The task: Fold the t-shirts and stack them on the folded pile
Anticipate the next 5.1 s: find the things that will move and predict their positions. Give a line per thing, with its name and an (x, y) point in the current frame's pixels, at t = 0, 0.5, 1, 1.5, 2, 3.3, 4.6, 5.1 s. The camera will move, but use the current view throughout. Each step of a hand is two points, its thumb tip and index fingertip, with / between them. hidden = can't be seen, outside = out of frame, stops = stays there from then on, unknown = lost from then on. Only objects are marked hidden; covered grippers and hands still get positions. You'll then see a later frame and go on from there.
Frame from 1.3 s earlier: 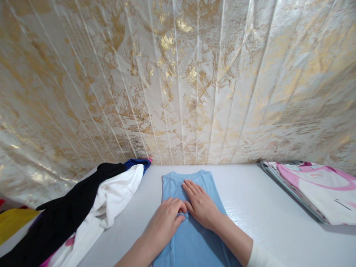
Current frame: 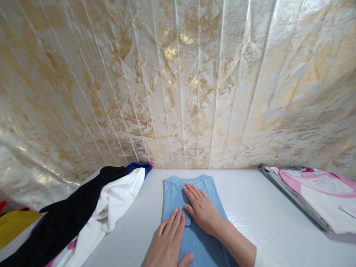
light blue t-shirt: (195, 227) (196, 222) (192, 220) (193, 220) (194, 222) (198, 231) outside (195, 257)
left hand: (188, 255)/(188, 217) (183, 237)/(182, 212) (166, 178)/(165, 180) (166, 180)/(168, 173) (189, 213)/(182, 194) (206, 208)/(205, 192) outside unknown
right hand: (186, 206)/(184, 189) (170, 197)/(169, 184) (168, 200)/(170, 181) (176, 185)/(173, 176) (202, 198)/(199, 184) (201, 189)/(200, 179) outside unknown

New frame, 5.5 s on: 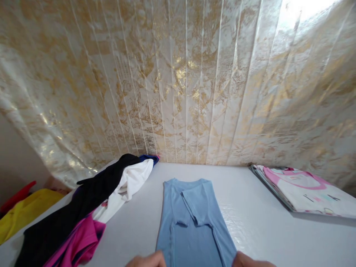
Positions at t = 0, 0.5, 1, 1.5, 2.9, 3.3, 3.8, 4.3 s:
light blue t-shirt: (190, 212) (191, 206) (190, 202) (190, 200) (187, 196) (185, 196) (186, 193) (187, 194)

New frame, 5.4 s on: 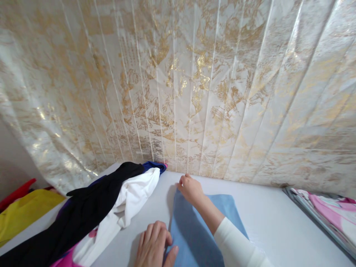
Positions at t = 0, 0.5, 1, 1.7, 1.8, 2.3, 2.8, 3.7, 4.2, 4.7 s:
light blue t-shirt: (205, 230) (206, 231) (207, 232) (203, 235) (203, 236) (205, 238) (206, 239) (205, 235) (220, 249) (218, 225)
right hand: (180, 183)/(179, 185) (179, 188)/(176, 184) (178, 191)/(175, 191) (212, 233)/(214, 209) (207, 242)/(209, 212) (209, 245)/(209, 219) (225, 230)/(222, 210) (209, 244)/(209, 218) (190, 226)/(188, 218) (242, 208)/(233, 200)

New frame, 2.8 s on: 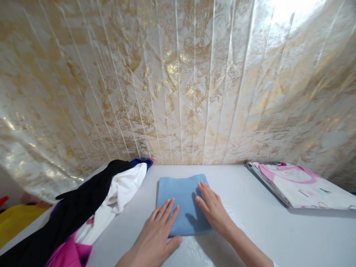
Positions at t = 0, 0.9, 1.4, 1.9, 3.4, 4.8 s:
light blue t-shirt: (185, 205) (185, 203) (192, 206) (192, 193) (200, 204) (197, 208)
left hand: (180, 235)/(182, 206) (149, 231)/(162, 218) (176, 221)/(188, 214) (150, 198)/(149, 186) (172, 190)/(181, 175) unknown
right hand: (198, 196)/(198, 184) (188, 208)/(189, 192) (173, 198)/(170, 193) (207, 177)/(203, 174) (226, 185)/(217, 179) (181, 178)/(179, 177)

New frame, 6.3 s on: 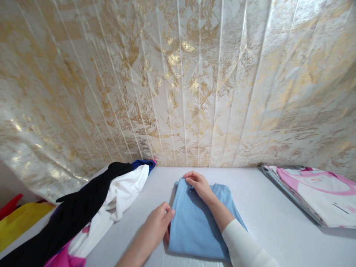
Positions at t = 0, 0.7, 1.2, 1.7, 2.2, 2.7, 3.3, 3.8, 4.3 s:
left hand: (177, 208)/(172, 218) (170, 229)/(172, 215) (183, 232)/(180, 208) (191, 211)/(188, 192) (192, 212)/(189, 193) (250, 245)/(247, 223) (235, 239)/(239, 218) (232, 243)/(233, 218) (197, 223)/(193, 199)
right hand: (186, 179)/(184, 178) (184, 187)/(178, 182) (187, 198)/(178, 188) (197, 220)/(195, 198) (213, 200)/(212, 186) (226, 186)/(229, 192) (228, 186)/(226, 184) (226, 185)/(223, 185) (215, 204)/(214, 189)

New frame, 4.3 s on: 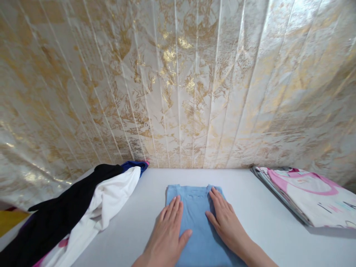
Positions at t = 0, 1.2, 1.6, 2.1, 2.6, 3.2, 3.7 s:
left hand: (190, 229)/(187, 203) (160, 260)/(160, 266) outside/(157, 265) outside/(160, 260) (153, 266)/(161, 262) outside (159, 265)/(167, 257)
right hand: (209, 208)/(208, 191) outside/(181, 226) (175, 256)/(158, 242) (169, 248)/(150, 247) (172, 249)/(152, 250) (174, 243)/(158, 228) (177, 249)/(165, 227)

